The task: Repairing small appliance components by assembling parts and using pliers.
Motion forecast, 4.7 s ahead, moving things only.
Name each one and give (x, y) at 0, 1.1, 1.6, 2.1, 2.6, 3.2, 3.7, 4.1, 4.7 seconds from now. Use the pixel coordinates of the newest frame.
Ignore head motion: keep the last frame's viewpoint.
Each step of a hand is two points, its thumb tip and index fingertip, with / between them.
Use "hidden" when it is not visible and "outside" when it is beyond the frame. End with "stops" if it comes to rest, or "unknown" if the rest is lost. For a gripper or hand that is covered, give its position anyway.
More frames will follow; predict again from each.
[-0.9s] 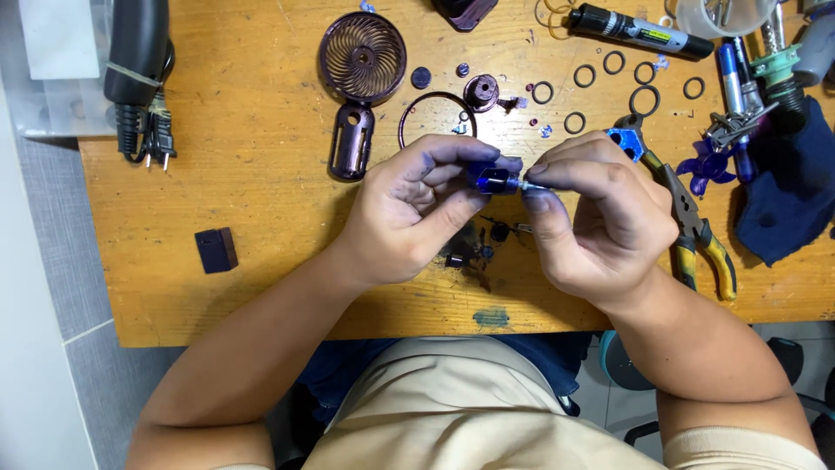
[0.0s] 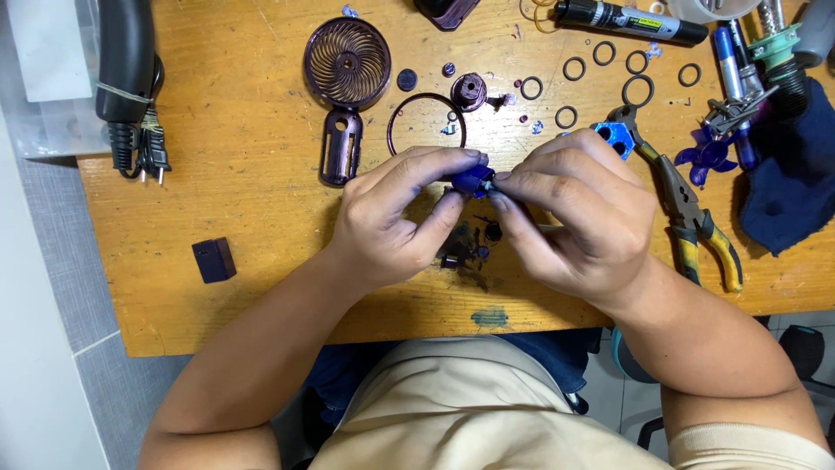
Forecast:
blue cylindrical motor housing: (471, 179) (463, 170) (468, 173) (446, 148) (450, 153) (477, 186) (481, 192) stops
small dark round motor end cap: (493, 231) (493, 231) (493, 231) (493, 231) (515, 159) (505, 187) (505, 193) (499, 200) (492, 205)
left hand: (457, 189)/(470, 157) (458, 183)/(462, 148) (462, 189)/(467, 152) (447, 169)/(447, 132) (446, 176)/(451, 135) (469, 209)/(477, 160) (471, 212)/(481, 167) (466, 206)/(490, 168) (470, 216)/(496, 172)
right hand: (495, 191)/(496, 179) (495, 175)/(506, 150) (489, 167)/(493, 159) (510, 268)/(505, 226) (514, 171)/(511, 133) (505, 210)/(539, 162) (500, 213)/(537, 169) (484, 221)/(535, 179) (479, 224)/(535, 190)

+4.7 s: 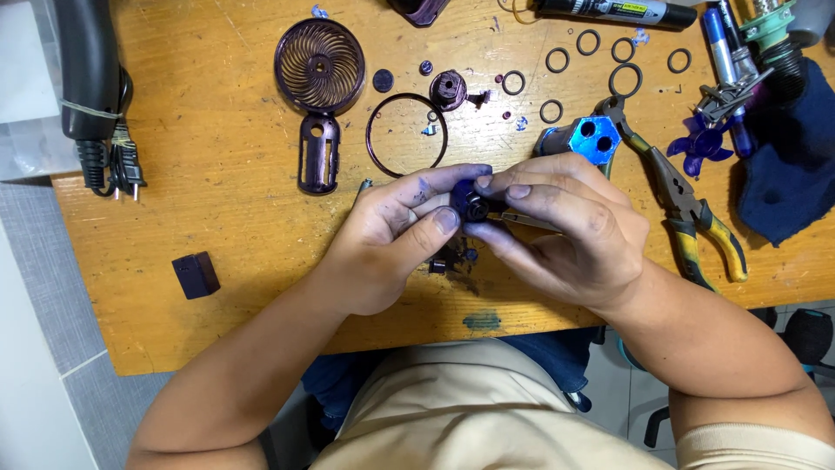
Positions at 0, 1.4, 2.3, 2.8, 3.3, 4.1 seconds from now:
small dark round motor end cap: (476, 209) (497, 201) (501, 201) (499, 206) (496, 199) (494, 195)
left hand: (456, 219)/(482, 171) (448, 212)/(476, 189) (453, 207)/(457, 192) (452, 209)/(455, 202) (448, 203)/(461, 185) (451, 223)/(441, 185)
right hand: (465, 228)/(518, 192) (482, 227)/(559, 209) (496, 227)/(554, 203) (495, 233)/(556, 208) (487, 223)/(546, 206) (480, 218)/(519, 182)

